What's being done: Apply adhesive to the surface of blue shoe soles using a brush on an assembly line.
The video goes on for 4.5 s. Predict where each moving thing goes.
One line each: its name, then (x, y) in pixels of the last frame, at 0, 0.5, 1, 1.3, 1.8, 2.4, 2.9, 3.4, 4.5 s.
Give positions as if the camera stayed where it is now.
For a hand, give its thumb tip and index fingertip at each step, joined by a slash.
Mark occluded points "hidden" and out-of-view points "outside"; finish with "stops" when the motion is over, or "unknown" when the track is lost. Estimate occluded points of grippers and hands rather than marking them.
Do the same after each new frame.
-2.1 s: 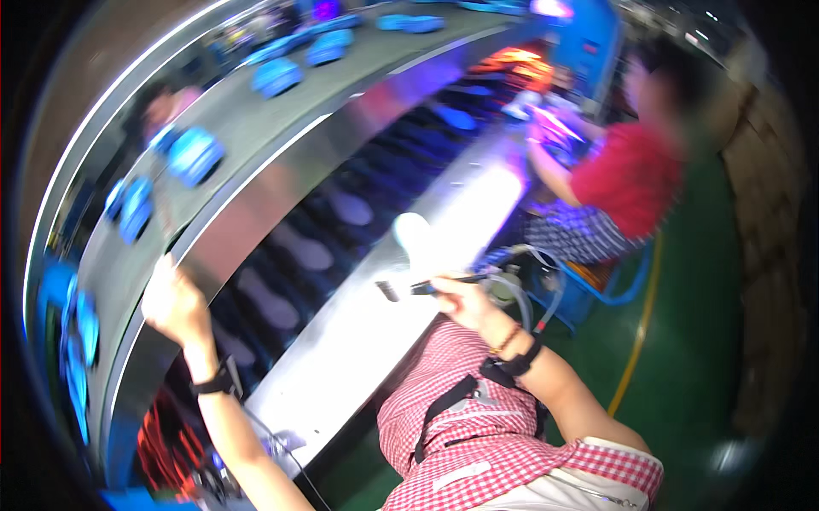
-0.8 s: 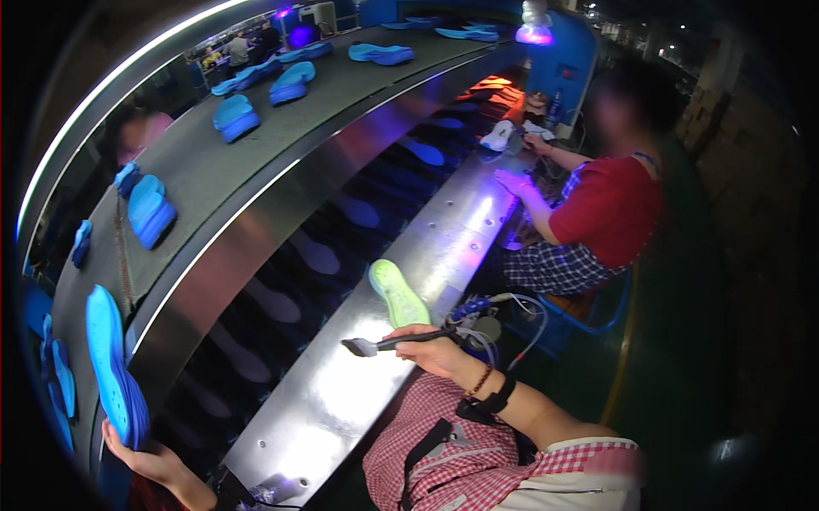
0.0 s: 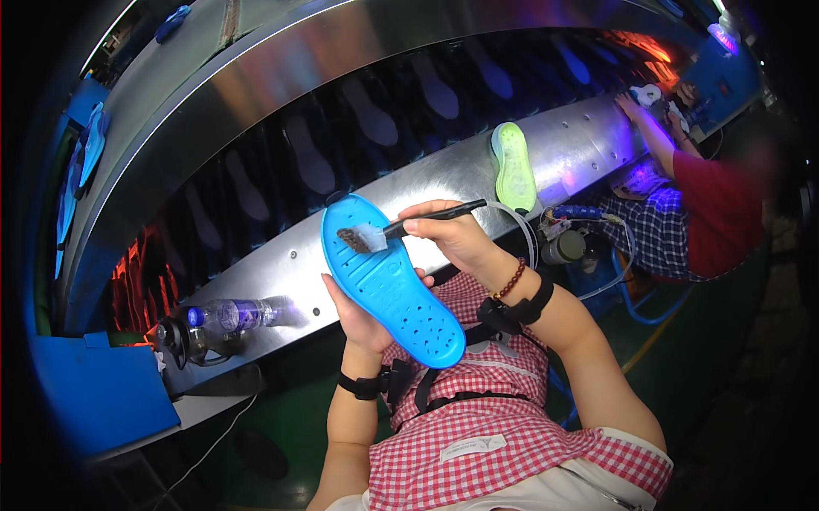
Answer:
black-handled glue brush: (409, 225) (433, 308) (447, 326) (463, 331) (480, 310) (466, 288) (497, 332) (516, 307) (478, 348)
blue shoe sole: (389, 284) (369, 274) (395, 289) (362, 276) (318, 272) (324, 222) (457, 240) (445, 284) (363, 272)
left hand: (320, 277)/(396, 247) (315, 272)/(365, 241) (327, 280)/(383, 245) (300, 288)/(374, 236) (247, 308)/(302, 220) (277, 291)/(336, 213) (383, 272)/(425, 258) (362, 296)/(404, 281) (286, 273)/(348, 224)
right hand: (411, 227)/(399, 216) (423, 316)/(410, 302) (437, 331)/(420, 312) (453, 339)/(435, 321) (479, 329)/(463, 314) (468, 297)/(451, 281) (500, 350)/(482, 343) (525, 323)/(507, 319) (469, 348)/(459, 343)

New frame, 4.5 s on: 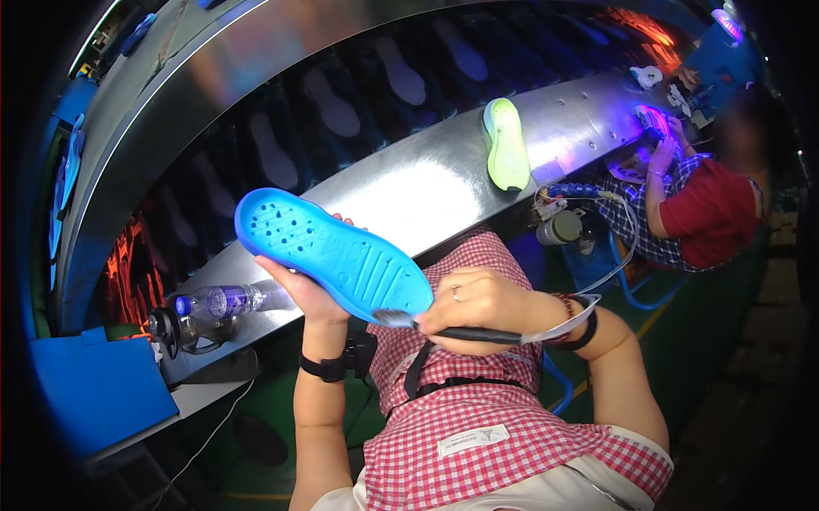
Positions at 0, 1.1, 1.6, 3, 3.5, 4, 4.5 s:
black-handled glue brush: (450, 331) (451, 278) (441, 296) (496, 317) (495, 275) (440, 264) (449, 191)
blue shoe sole: (333, 255) (286, 247) (312, 180) (423, 280) (398, 273) (410, 243) (375, 232)
left hand: (257, 260)/(317, 208) (188, 278)/(248, 183) (262, 260)/(318, 196) (363, 277)/(391, 274) (345, 283)/(374, 275) (375, 266)/(396, 252) (336, 247)/(365, 233)
right hand: (441, 332)/(430, 326) (459, 291)/(444, 274) (429, 318)/(417, 301) (503, 326)/(484, 326) (499, 290)/(478, 282) (411, 282)/(406, 282) (433, 187)/(427, 182)

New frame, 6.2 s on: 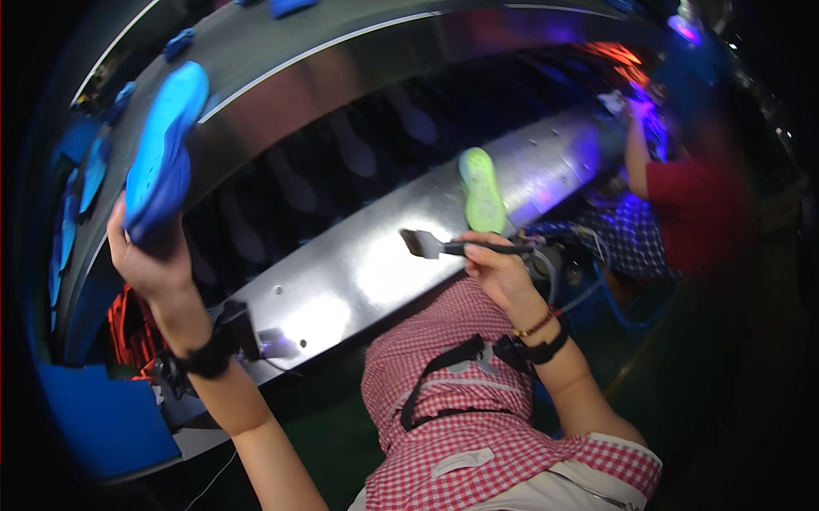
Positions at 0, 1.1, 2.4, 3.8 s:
black-handled glue brush: (461, 248) (398, 329) (428, 340) (470, 340)
blue shoe sole: (164, 156) (343, 308) (285, 315) (381, 319)
left hand: (123, 209)/(133, 192) (290, 315)/(334, 281) (219, 344)/(264, 271) (312, 338)/(350, 322)
right hand: (467, 250)/(458, 237) (395, 341)/(384, 329) (424, 352)/(405, 339) (470, 348)/(450, 343)

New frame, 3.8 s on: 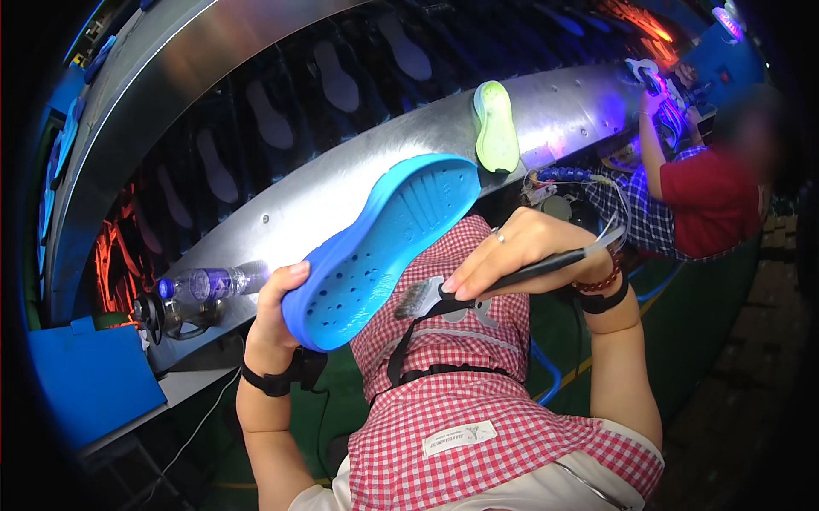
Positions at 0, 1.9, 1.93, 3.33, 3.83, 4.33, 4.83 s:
black-handled glue brush: (486, 284) (445, 297) (454, 299) (441, 304) (473, 294) (485, 266) (446, 223)
blue shoe sole: (381, 248) (271, 242) (272, 243) (410, 205) (412, 254) (383, 251) (376, 226)
left hand: (299, 266)/(345, 249) (184, 273)/(236, 182) (181, 274)/(233, 182) (329, 224)/(372, 209) (352, 258)/(380, 260) (330, 258)/(362, 251) (331, 246)/(364, 233)
right hand: (485, 292)/(463, 284) (443, 313)/(423, 296) (449, 325)/(428, 312) (442, 321)/(423, 316) (475, 308)/(454, 309) (482, 286)/(453, 271) (440, 227)/(430, 216)

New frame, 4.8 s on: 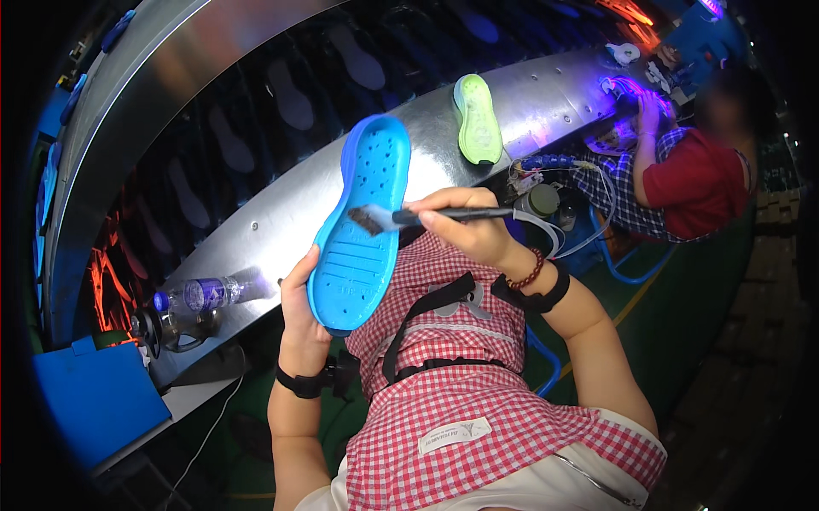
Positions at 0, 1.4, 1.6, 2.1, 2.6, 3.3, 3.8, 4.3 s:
black-handled glue brush: (429, 216) (445, 173) (450, 167) (470, 160) (476, 161) (432, 178) (363, 191) (394, 185)
blue shoe sole: (362, 225) hidden (65, 97) (65, 97) (65, 97) hidden hidden hidden
blue shoe sole: hidden outside outside outside (156, 7) (339, 235) (370, 232) (363, 231)
right hand: (422, 220)/(412, 211) (499, 164)/(461, 155) (491, 162)/(461, 153) (476, 165)/(472, 148) (481, 164)/(477, 152) (438, 175)/(427, 164) (351, 202)/(343, 186) (383, 198)/(371, 183)

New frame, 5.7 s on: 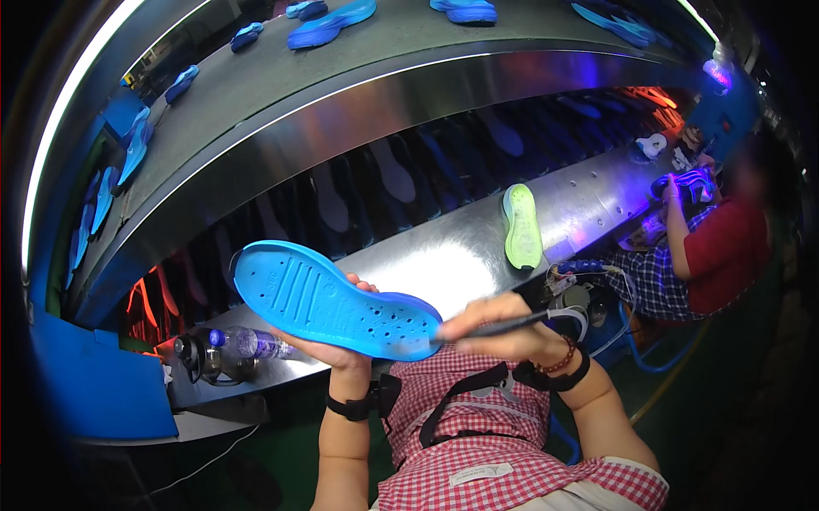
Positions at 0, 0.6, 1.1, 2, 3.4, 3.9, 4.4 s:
black-handled glue brush: (471, 332) (477, 327) (450, 325) (494, 333) (441, 365) (464, 380) (472, 353)
blue shoe sole: (335, 308) (331, 302) (363, 253) (435, 311) (374, 314) (362, 317) (340, 303)
left hand: (267, 330)/(323, 266) (260, 323)/(318, 256) (320, 316)/(371, 273) (380, 313)/(414, 309) (313, 309)/(365, 276) (284, 317)/(343, 261) (258, 320)/(318, 255)
right hand: (459, 352)/(447, 335) (468, 346)/(454, 329) (453, 335)/(440, 320) (496, 345)/(480, 340) (434, 366)/(427, 357) (453, 392)/(439, 377) (468, 369)/(453, 355)

